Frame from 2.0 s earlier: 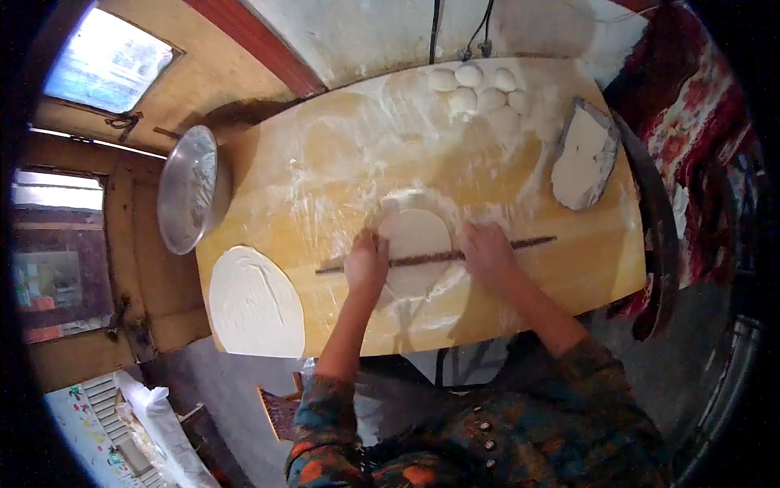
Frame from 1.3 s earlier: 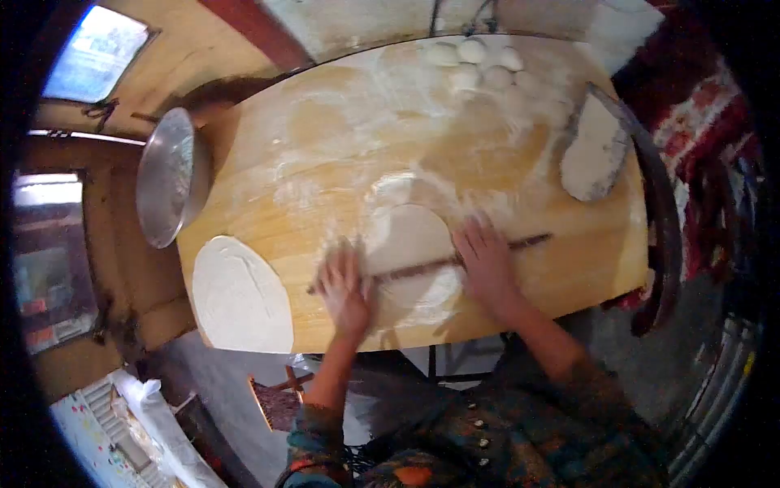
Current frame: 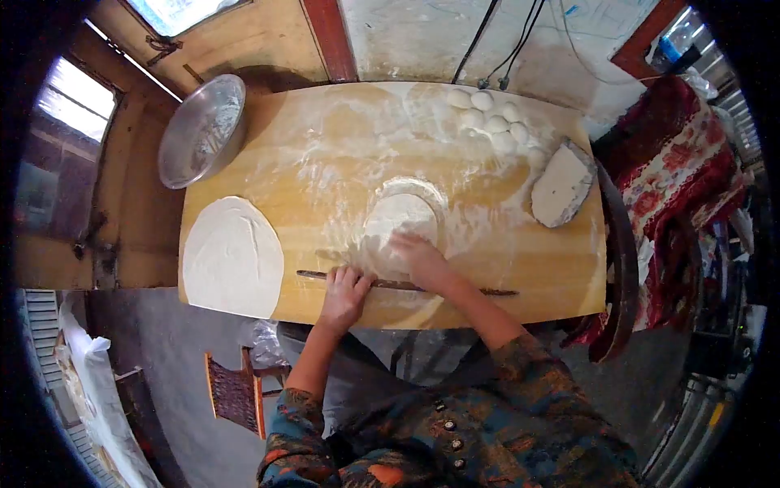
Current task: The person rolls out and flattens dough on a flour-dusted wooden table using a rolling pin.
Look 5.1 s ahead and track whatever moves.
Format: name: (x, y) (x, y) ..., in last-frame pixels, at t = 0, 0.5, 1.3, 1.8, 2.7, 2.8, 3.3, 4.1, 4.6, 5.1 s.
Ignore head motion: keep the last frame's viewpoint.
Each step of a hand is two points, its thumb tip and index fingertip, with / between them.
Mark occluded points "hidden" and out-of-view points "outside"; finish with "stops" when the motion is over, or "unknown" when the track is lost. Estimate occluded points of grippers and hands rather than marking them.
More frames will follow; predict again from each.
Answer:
thin dark wooden rolling pin: (405, 285) (406, 232) (428, 257) (424, 271) (425, 202) (425, 230) (425, 290) (408, 248) (433, 293) (434, 278)
round flattened dough sheet: (402, 232) (403, 232) (420, 239) (422, 251) (419, 200) (426, 224) (421, 259) (430, 255) (438, 268) (434, 265)
left hand: (364, 288)/(372, 276) (365, 237)/(343, 227) (399, 267)/(414, 249) (411, 281)/(408, 252) (388, 218)/(385, 195) (386, 245)/(390, 221) (377, 297)/(379, 279) (414, 260)/(419, 248) (418, 299)/(431, 287) (409, 287)/(422, 258)
right hand: (408, 260)/(396, 242) (433, 270)/(428, 251) (439, 268)/(431, 251) (428, 280)/(428, 252) (452, 215)/(450, 191) (455, 244)/(452, 219) (458, 307)/(444, 289) (410, 290)/(415, 268) (447, 309)/(446, 286) (435, 281)/(450, 249)

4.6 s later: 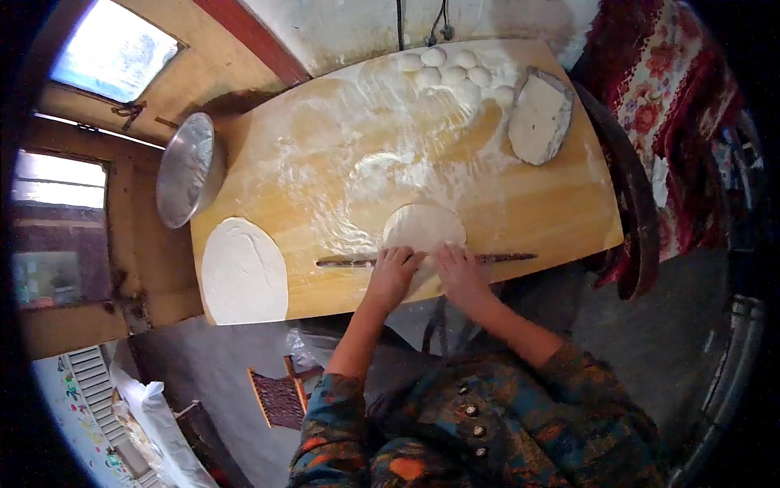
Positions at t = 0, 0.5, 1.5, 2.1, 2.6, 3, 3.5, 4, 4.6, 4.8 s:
thin dark wooden rolling pin: (425, 260) (421, 245) (416, 207) (408, 194) (421, 231) (413, 225) (409, 212) (387, 147) (410, 246) (411, 258)
round flattened dough sheet: (424, 234) (417, 232) (415, 170) (418, 171) (420, 203) (410, 212) (407, 195) (388, 144) (412, 234) (413, 243)
left hand: (412, 270)/(422, 254) (398, 259)/(402, 228) (377, 220)/(374, 202) (404, 194)/(400, 190) (399, 241)/(412, 225) (402, 244)/(395, 218) (410, 237)/(392, 203) (353, 167)/(343, 151) (365, 266)/(364, 247) (368, 276)/(365, 257)
right hand: (444, 273)/(437, 251) (425, 248)/(432, 213) (456, 218)/(449, 201) (427, 214)/(425, 187) (441, 242)/(430, 225) (425, 236)/(420, 205) (423, 223)/(413, 197) (432, 147)/(426, 124) (458, 255)/(448, 235) (459, 266)/(449, 249)

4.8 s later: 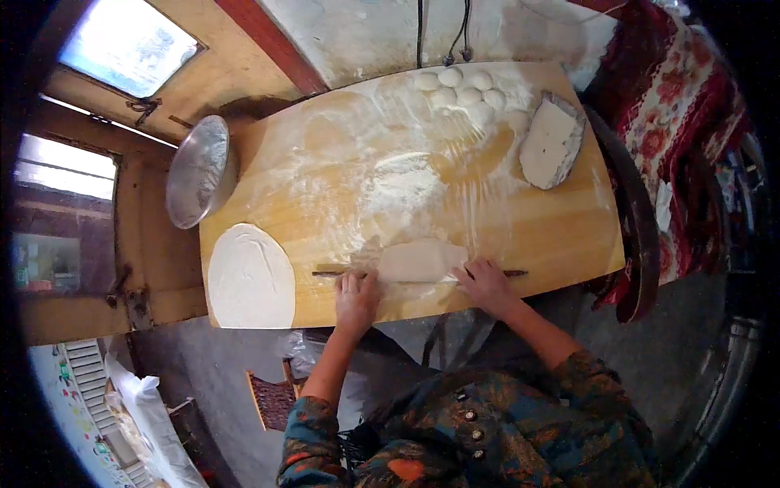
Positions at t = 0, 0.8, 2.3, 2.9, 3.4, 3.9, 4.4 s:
thin dark wooden rolling pin: (419, 276) (391, 172) (418, 261) (413, 219) (405, 143) (414, 235) (395, 177)
round flattened dough sheet: (422, 261) (396, 189) (416, 223) (413, 202) (406, 137) (412, 173) (413, 165)
left hand: (376, 291)/(374, 273) (350, 199)/(345, 176) (408, 282)/(417, 259) (417, 248)/(406, 212) (364, 149)/(355, 133) (360, 234)/(348, 220) (397, 182)/(397, 171)
right hand: (465, 286)/(456, 269) (447, 179)/(438, 158) (444, 277)/(433, 257) (431, 244)/(429, 215) (450, 143)/(451, 123) (453, 247)/(449, 234) (420, 204)/(415, 185)

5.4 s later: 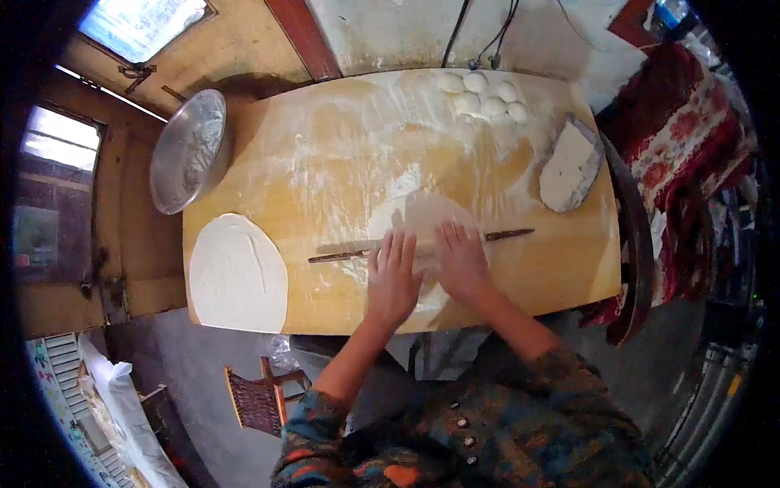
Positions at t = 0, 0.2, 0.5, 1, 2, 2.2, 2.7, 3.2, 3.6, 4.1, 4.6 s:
thin dark wooden rolling pin: (422, 246) (421, 231) (416, 154) (425, 237) (422, 233) (411, 277) (404, 281) (395, 213) (391, 181) (401, 215) (392, 233)
round flattened dough sheet: (422, 224) (422, 218) (415, 152) (420, 183) (420, 199) (411, 240) (404, 258) (400, 208) (397, 184) (399, 180) (403, 198)
left hand: (423, 268)/(411, 235) (426, 263)/(413, 228) (386, 128)/(367, 107) (377, 262)/(371, 238) (396, 235)/(407, 226) (391, 288)/(398, 271) (393, 294)/(392, 267) (394, 202)/(372, 171) (365, 147)/(344, 127) (362, 241)/(350, 214) (371, 243)/(352, 241)
right hand: (435, 262)/(441, 226) (437, 256)/(442, 222) (445, 121)/(447, 95) (472, 248)/(466, 228) (438, 245)/(430, 230) (432, 282)/(419, 269) (416, 281)/(421, 248) (409, 190)/(415, 154) (420, 149)/(422, 125) (457, 218)/(457, 194) (430, 265)/(426, 244)

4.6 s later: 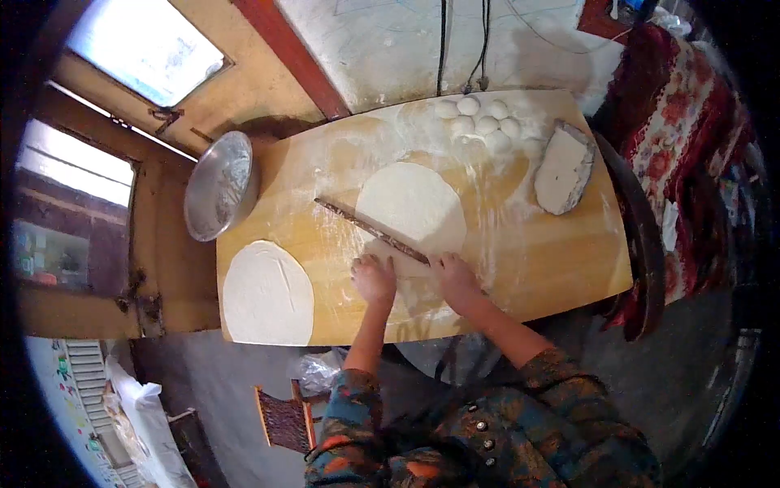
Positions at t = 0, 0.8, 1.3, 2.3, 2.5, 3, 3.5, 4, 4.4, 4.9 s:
thin dark wooden rolling pin: (403, 249) (398, 276) (438, 304) (406, 197) (399, 162) (423, 280) (404, 245) (396, 236) (395, 235) (395, 250)
round flattened dough sheet: (411, 217) (408, 228) (429, 261) (408, 199) (400, 161) (414, 212) stops
left hand: (387, 260)/(370, 260) (376, 284)/(384, 270) (419, 316)/(429, 298) (369, 178)/(351, 160) (355, 180)/(346, 168) (369, 290)/(362, 276) (389, 254)/(380, 256) (374, 252)/(363, 245) (390, 247)/(385, 246) (378, 249)/(385, 241)
right hand: (440, 275)/(434, 256) (420, 282)/(412, 273) (455, 328)/(450, 300) (438, 165)/(442, 137) (448, 163)/(448, 139) (481, 278)/(474, 263) (445, 280)/(441, 260) (428, 262)/(423, 244) (432, 259)/(429, 235) (420, 267)/(419, 255)

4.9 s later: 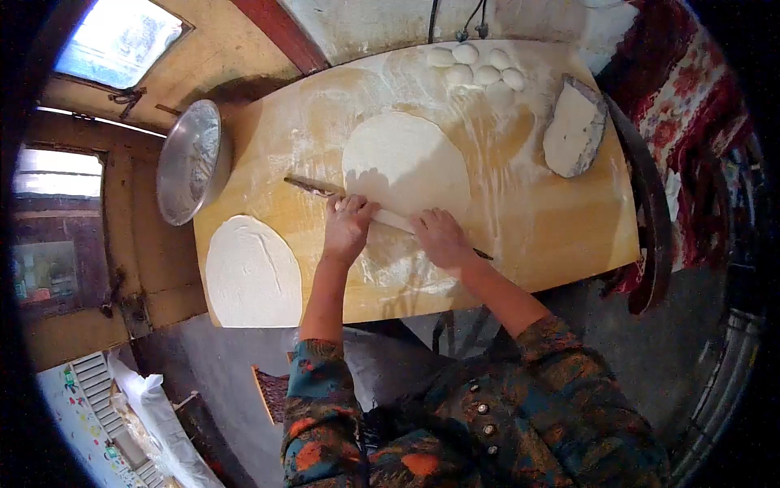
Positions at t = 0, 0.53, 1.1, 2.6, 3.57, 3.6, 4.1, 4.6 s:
thin dark wooden rolling pin: (388, 217) (391, 277) (395, 244) (403, 164) (389, 208) (387, 208) (383, 207) (380, 199)
round flattened dough sheet: (406, 172) (406, 230) (403, 209) (407, 147) (413, 177) stops
left hand: (367, 217)/(376, 207) (376, 283)/(385, 269) (373, 276)/(374, 250) (342, 192)/(331, 171) (382, 219)/(373, 223) (383, 216)/(376, 221) (342, 229)/(330, 213) (340, 277)/(327, 262)
right hand: (416, 235)/(415, 221) (424, 305)/(422, 278) (421, 273)/(430, 234) (473, 170)/(479, 143) (437, 251)/(436, 242) (436, 248)/(436, 241) (419, 312)/(415, 270) (370, 276)/(370, 239)

